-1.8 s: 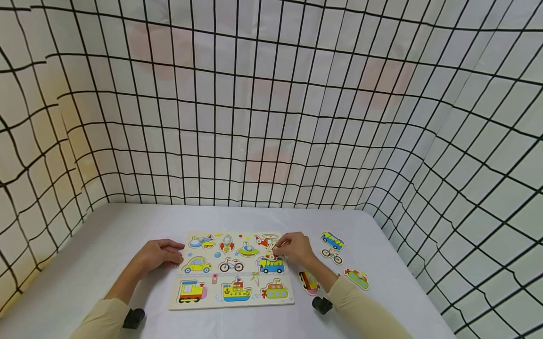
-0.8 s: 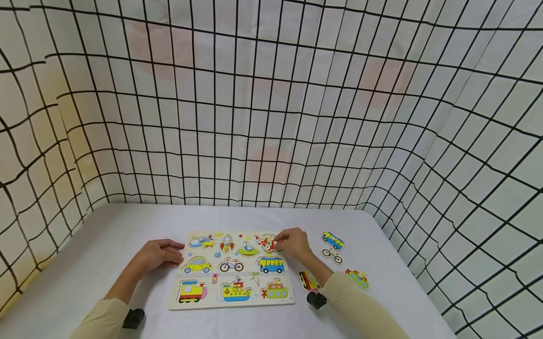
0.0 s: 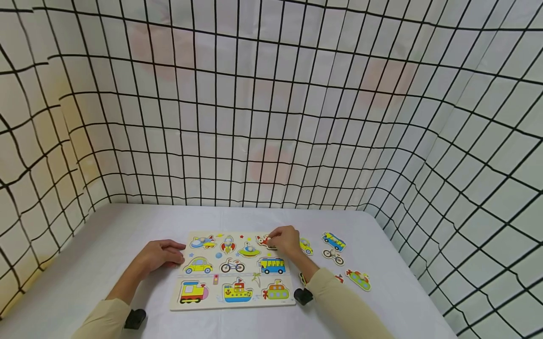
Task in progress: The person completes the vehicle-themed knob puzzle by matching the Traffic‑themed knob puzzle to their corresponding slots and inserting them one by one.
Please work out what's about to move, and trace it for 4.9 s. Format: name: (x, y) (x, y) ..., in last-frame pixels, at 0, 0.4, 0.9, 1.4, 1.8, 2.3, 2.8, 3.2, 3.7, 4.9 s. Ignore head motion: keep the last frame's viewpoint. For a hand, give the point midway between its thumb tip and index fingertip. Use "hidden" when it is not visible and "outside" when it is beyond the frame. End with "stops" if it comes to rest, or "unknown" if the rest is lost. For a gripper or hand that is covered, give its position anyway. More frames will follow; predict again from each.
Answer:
right hand: (272, 239) (271, 239) (271, 241) (271, 241) (276, 239) (291, 234) (304, 234) (311, 234) (313, 240) (308, 242)

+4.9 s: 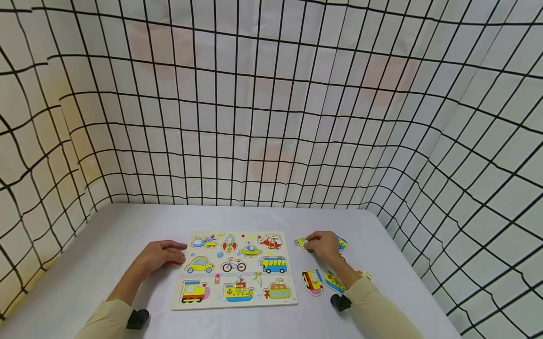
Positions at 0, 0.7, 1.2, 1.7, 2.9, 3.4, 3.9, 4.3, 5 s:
yellow car puzzle piece: (303, 244) (295, 238) (272, 242) (246, 251) (199, 265) stops
right hand: (310, 241) (302, 236) (279, 238) (251, 249) (209, 262) (203, 262) (204, 262) (204, 263) (211, 261)

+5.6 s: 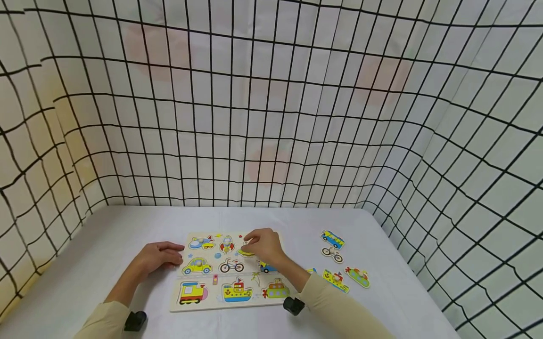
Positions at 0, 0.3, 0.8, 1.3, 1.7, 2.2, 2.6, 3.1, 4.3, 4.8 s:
bicycle puzzle piece: (332, 254) (332, 254) (332, 254) (332, 254) (332, 254) (332, 254) (332, 253) (331, 253) (301, 248) (282, 252)
right hand: (247, 243) (262, 238) (280, 234) (309, 230) (328, 237) (335, 247) (334, 250) (334, 250) (304, 245) (283, 249)

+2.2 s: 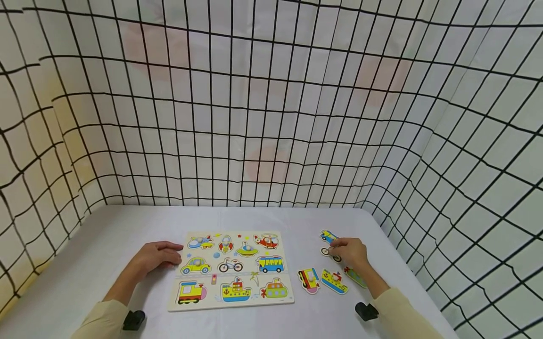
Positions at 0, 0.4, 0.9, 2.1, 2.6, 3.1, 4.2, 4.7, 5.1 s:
bicycle puzzle piece: (331, 253) (330, 253) (330, 252) (300, 248) (281, 252) (258, 260) (230, 266) stops
right hand: (334, 247) (333, 250) (333, 250) (303, 245) (282, 249) (261, 257) (233, 265) stops

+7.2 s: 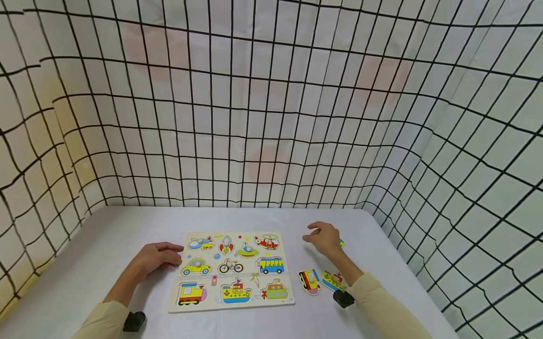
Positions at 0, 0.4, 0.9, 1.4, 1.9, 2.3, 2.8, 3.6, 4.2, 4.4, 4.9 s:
blue and yellow bus puzzle piece: (341, 243) (341, 243) (341, 243) (328, 238) (328, 238) (327, 239) (308, 242) (284, 254) (270, 264) stops
right hand: (310, 231) (326, 233) (334, 235) (335, 237) (336, 238) (334, 237) (314, 239) (288, 252) (276, 262) stops

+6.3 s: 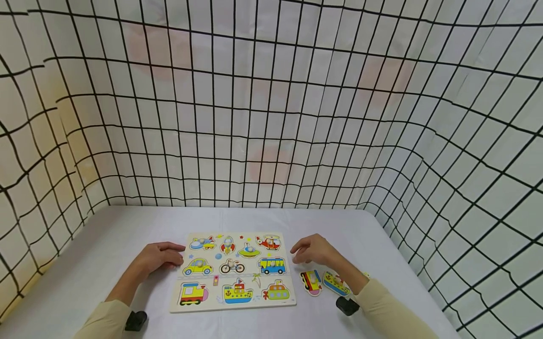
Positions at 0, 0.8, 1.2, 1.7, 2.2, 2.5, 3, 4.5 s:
red and yellow train puzzle piece: (311, 282) (311, 282) (311, 283) (309, 283) (306, 278) (297, 273) (271, 273) (195, 294)
right hand: (295, 256) (318, 274) (316, 278) (314, 280) (310, 274) (301, 269) (277, 269) (203, 288)

